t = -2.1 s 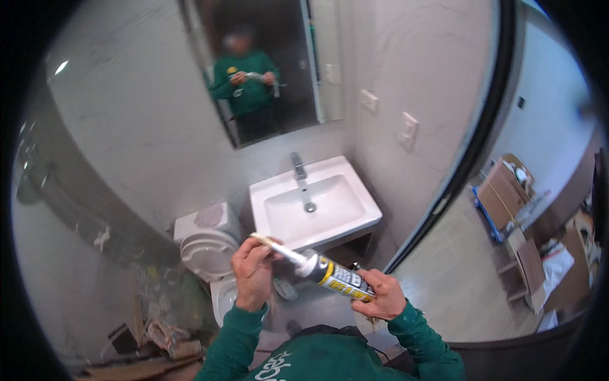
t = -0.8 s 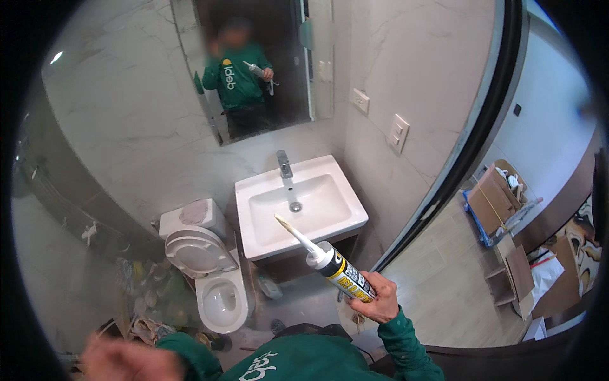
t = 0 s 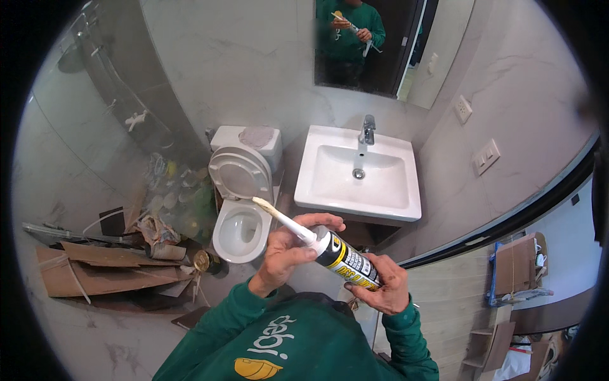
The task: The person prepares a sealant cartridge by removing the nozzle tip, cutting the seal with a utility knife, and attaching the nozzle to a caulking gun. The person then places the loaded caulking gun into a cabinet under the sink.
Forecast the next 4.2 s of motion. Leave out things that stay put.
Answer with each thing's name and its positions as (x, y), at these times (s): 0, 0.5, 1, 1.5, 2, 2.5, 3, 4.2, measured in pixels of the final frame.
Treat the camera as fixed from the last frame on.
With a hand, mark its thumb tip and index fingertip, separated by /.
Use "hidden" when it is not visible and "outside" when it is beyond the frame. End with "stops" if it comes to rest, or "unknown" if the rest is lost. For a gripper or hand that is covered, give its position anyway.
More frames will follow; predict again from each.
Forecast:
caulking gun with sealant cartridge: (354, 266) (363, 260) (369, 279) (357, 319) (361, 318) (350, 310) (313, 282) (318, 273)
left hand: (312, 252)/(330, 216) (306, 232)/(318, 211) (296, 253)/(301, 244) (274, 315)/(265, 309) (278, 319)/(276, 309) (272, 311)/(264, 300) (246, 264)/(250, 261) (278, 267)/(276, 262)
right hand: (350, 285)/(364, 257) (369, 276)/(388, 255) (375, 293)/(391, 272) (363, 328)/(369, 305) (366, 330)/(373, 306) (358, 323)/(362, 299) (321, 301)/(326, 276) (326, 286)/(330, 272)

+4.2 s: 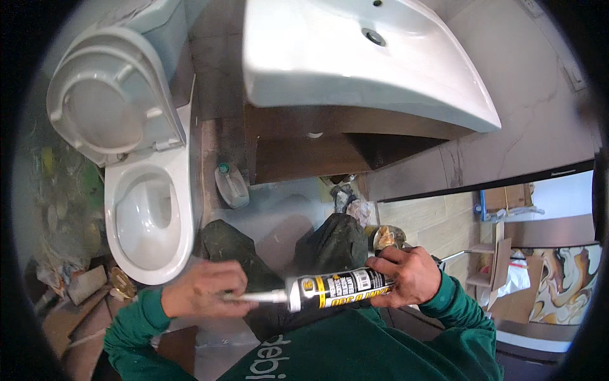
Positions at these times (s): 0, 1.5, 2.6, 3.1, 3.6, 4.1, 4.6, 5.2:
caulking gun with sealant cartridge: (354, 285) (372, 272) (353, 285) (347, 281) (346, 288) (350, 284) (338, 278) (347, 274)
left hand: (248, 303)/(239, 295) (325, 327)/(308, 324) (291, 333)/(282, 328) (288, 311)/(284, 304) (299, 323)/(289, 319) (299, 324)/(292, 320) (274, 302)/(275, 305) (278, 313)/(278, 308)
right hand: (374, 299)/(371, 265) (379, 274)/(372, 252) (364, 286)/(358, 265) (361, 277)/(358, 255) (369, 266)/(358, 257) (372, 265)/(362, 256) (361, 269)/(344, 263) (365, 272)/(352, 254)

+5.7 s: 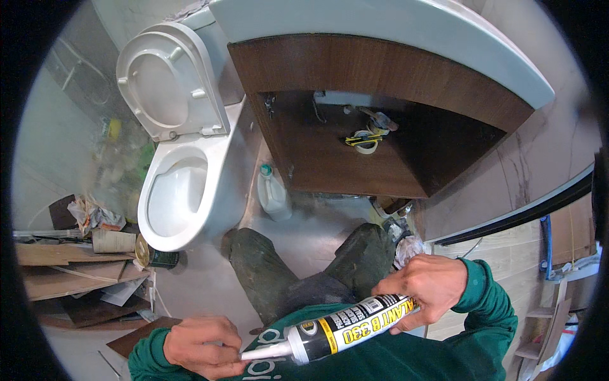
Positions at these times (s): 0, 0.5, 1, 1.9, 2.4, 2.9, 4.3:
caulking gun with sealant cartridge: (367, 320) (375, 326) (374, 347) (363, 308) (360, 311) (346, 329) (238, 290)
left hand: (249, 363)/(237, 359) (256, 360)/(248, 354) outside (236, 309)/(245, 300) (241, 314)/(228, 300) (223, 353)/(207, 333) (122, 321)/(97, 307)
right hand: (395, 329)/(384, 303) (403, 338)/(394, 313) (403, 360)/(395, 334) (388, 328)/(399, 296) (391, 330)/(397, 294) (383, 340)/(374, 302) (290, 280)/(279, 246)

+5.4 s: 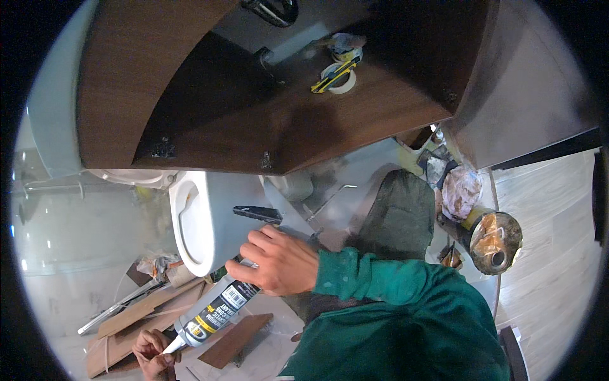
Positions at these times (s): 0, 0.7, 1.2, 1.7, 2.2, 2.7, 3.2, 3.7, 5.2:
caulking gun with sealant cartridge: (226, 300) (227, 302) (258, 310) (272, 337) (250, 350) (240, 361) (289, 354) (312, 355) (307, 364)
left hand: (164, 354)/(155, 350) (163, 336)/(162, 341) (194, 353)/(180, 343) (214, 358)/(206, 351) (232, 360)/(228, 352) (225, 370)/(227, 364) (247, 346)/(238, 339) (230, 345)/(226, 332) (237, 365)/(230, 357)
right hand: (251, 278)/(234, 266) (249, 283)/(232, 269) (286, 304)/(255, 282) (311, 342)/(290, 308) (284, 371)/(273, 338) outside/(267, 355) (316, 379)/(294, 335) (357, 371)/(330, 334) (354, 368)/(312, 342)

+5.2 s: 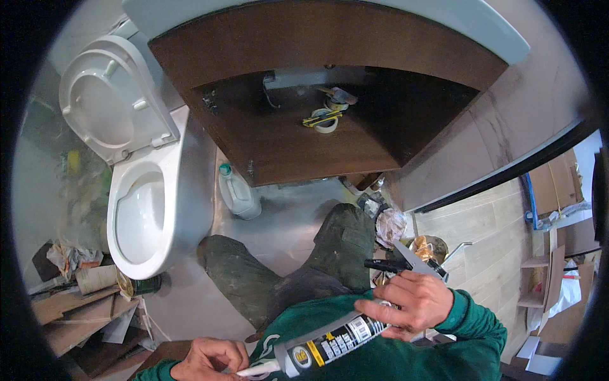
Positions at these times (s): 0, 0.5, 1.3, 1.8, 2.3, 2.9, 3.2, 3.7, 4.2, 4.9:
caulking gun with sealant cartridge: (350, 336) (337, 326) (388, 243) (356, 264) (335, 266) (335, 292) (350, 329) (371, 339) (296, 257) (266, 275)
left hand: outside/(233, 372) (238, 359)/(227, 348) (191, 321)/(178, 323) (255, 274)/(261, 254) (248, 271)/(248, 267) (235, 308)/(233, 299) (244, 379)/(237, 374) outside (188, 273)/(177, 245) (123, 262)/(137, 217)
right hand: (384, 330)/(358, 306) (370, 319)/(347, 297) (411, 258)/(405, 231) (385, 274)/(377, 246) (372, 276)/(359, 245) (378, 303)/(351, 275) (391, 338)/(356, 321) (408, 345)/(362, 327) (336, 253)/(299, 234) (287, 288)/(248, 268)

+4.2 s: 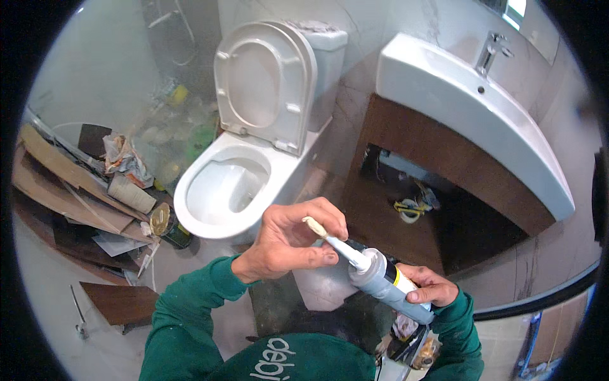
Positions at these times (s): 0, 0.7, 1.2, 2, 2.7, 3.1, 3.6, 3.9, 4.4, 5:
caulking gun with sealant cartridge: (394, 288) (366, 291) (265, 288) (257, 280) (250, 281) (234, 287) (237, 271) (243, 266) (245, 255) (251, 235)
yellow and black utility knife: (409, 209) (409, 209) (409, 209) (409, 209) (409, 209) (409, 209) (406, 207) (406, 206) (410, 242) (344, 259)
left hand: (331, 261)/(339, 239) (264, 219)/(293, 198) (170, 204)/(226, 222) (224, 211)/(240, 220) (168, 236)/(198, 234) (151, 252)/(177, 247) (165, 220)/(189, 225) (173, 209)/(197, 216) (195, 197)/(209, 201) (229, 174)/(244, 175)
right hand: (408, 299)/(380, 280) (382, 303)/(346, 282) (259, 299)/(264, 256) (363, 369)/(370, 374) (392, 294)/(390, 292) (408, 205)/(403, 211) (398, 215)/(405, 213) (405, 201)/(405, 211) (406, 242)/(404, 243) (345, 268)/(341, 262)

